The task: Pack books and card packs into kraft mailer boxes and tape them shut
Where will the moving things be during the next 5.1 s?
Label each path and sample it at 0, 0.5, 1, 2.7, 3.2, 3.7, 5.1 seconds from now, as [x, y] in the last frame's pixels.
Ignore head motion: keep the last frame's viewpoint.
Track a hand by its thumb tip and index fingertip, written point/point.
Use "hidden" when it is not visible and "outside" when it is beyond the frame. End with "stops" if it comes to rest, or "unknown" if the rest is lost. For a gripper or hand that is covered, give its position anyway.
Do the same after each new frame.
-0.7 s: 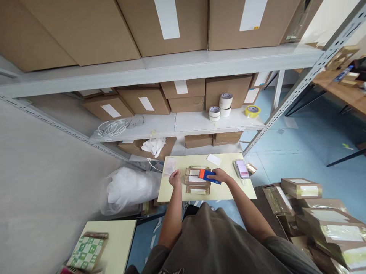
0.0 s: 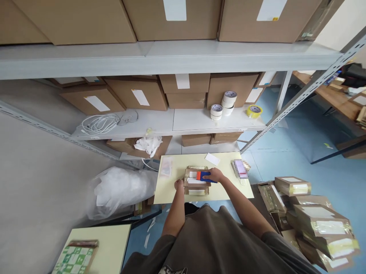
small kraft mailer box: [196, 180] [198, 182] [199, 180] [197, 183] [196, 170] stops
orange and blue tape dispenser: [204, 176] [203, 177] [229, 177] [229, 183] stops
left hand: [185, 176]/[185, 178] [188, 173]/[189, 174] [189, 172]/[188, 173] [187, 171]/[186, 174] [187, 174]/[184, 169] [188, 170]/[179, 163] [194, 183]/[185, 165]
right hand: [203, 178]/[207, 176] [201, 179]/[206, 176] [227, 177]/[234, 176] [203, 174]/[205, 173] unknown

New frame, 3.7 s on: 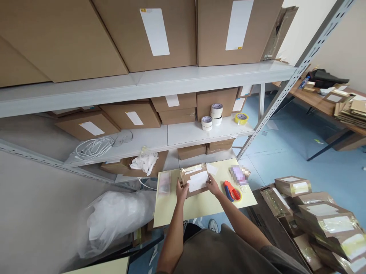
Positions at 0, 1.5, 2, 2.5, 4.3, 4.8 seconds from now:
card pack in clear plastic sleeve: [165, 183] [165, 183] [165, 183] [165, 183] [165, 177] [197, 171]
left hand: [187, 183]/[178, 177] [196, 195]/[184, 178] [193, 194]/[180, 178] [194, 192]/[184, 178] [158, 180]/[161, 175] [191, 170]/[189, 169]
right hand: [207, 184]/[206, 174] [206, 190]/[202, 178] [203, 182]/[198, 169] [205, 182]/[199, 170] [165, 181]/[172, 170] [202, 174]/[200, 169]

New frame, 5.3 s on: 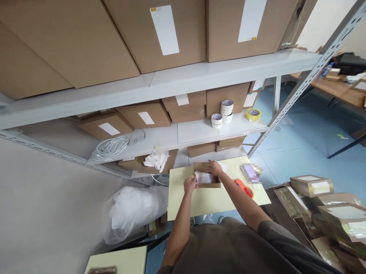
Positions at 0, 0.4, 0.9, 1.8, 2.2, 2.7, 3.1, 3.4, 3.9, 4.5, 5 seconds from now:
small kraft mailer box: [206, 176] [205, 175] [205, 178] [200, 177] [200, 179] [208, 182] [210, 184] [210, 185] [211, 188] stops
orange and blue tape dispenser: [244, 188] [244, 188] [244, 188] [244, 188] [244, 188] [239, 183] [239, 187] [235, 182] [212, 181] [216, 185] [218, 182]
left hand: [196, 176]/[197, 179] [200, 178]/[194, 171] [202, 196]/[199, 180] [193, 178]/[191, 163] [196, 187]/[194, 174] [203, 188]/[202, 176] [204, 191]/[204, 179] [204, 192]/[204, 180] [207, 194]/[207, 182] [212, 180]/[212, 180] [216, 178]/[216, 181]
right hand: [210, 167]/[207, 159] [220, 171]/[219, 165] [221, 179]/[218, 177] [210, 181]/[213, 174] [210, 181]/[213, 174] [239, 184]/[241, 178] [236, 195]/[237, 190] [235, 187]/[235, 185] [212, 184]/[213, 184] [218, 192]/[218, 190] [221, 190]/[219, 184]

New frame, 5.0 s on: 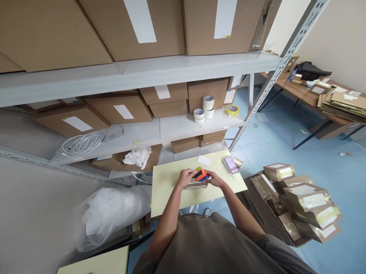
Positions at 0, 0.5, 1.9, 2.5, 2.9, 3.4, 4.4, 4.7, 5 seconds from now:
small kraft mailer box: [195, 182] [195, 182] hidden [197, 180] [200, 180] [184, 179] [194, 179] [189, 178] [179, 179]
orange and blue tape dispenser: [201, 175] [201, 175] [202, 177] [207, 177] [228, 179] [190, 177] [218, 181] [207, 179] [186, 179]
right hand: [203, 182]/[202, 176] [199, 178]/[202, 174] [201, 181]/[208, 178] [206, 179]/[212, 177] [228, 180]/[235, 180] [192, 179]/[199, 178] [219, 181]/[225, 184] [208, 179]/[213, 179] [189, 179]/[193, 177]

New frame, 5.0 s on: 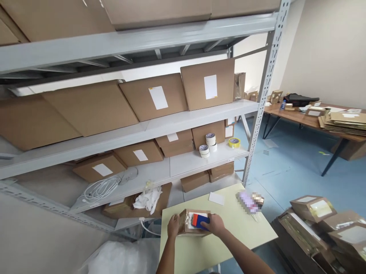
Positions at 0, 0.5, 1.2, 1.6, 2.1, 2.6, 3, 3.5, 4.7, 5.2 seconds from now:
small kraft mailer box: [193, 223] [201, 221] [213, 219] [201, 215] [199, 218] [205, 217] [207, 217] [206, 213] [207, 214] [209, 219]
orange and blue tape dispenser: [200, 221] [203, 222] [238, 221] [211, 212] [197, 213] [226, 212] [232, 215] hidden [233, 210] [240, 216]
right hand: [203, 223]/[208, 220] [205, 222]/[209, 220] [241, 220]/[244, 219] [214, 212]/[218, 213] [197, 212]/[202, 209] [225, 210]/[230, 209] [229, 213]/[232, 210] unknown

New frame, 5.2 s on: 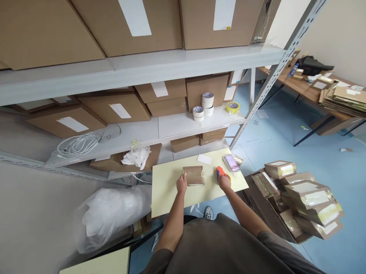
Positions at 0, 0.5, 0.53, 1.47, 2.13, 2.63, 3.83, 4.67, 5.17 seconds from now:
small kraft mailer box: [194, 176] [192, 173] [192, 173] [182, 172] stops
left hand: [184, 173]/[186, 175] [184, 173]/[186, 174] [183, 174]/[186, 174] [178, 188]/[181, 182] [193, 164]/[195, 159] [202, 159]/[201, 158] [201, 162]/[198, 155] [208, 149]/[205, 152] unknown
right hand: [218, 176]/[218, 177] [204, 168]/[201, 168] [204, 167]/[201, 167] [192, 178]/[194, 173] [204, 167]/[205, 161] [209, 167]/[207, 161] [212, 153]/[213, 156] [228, 150]/[230, 154] [216, 152]/[219, 154]

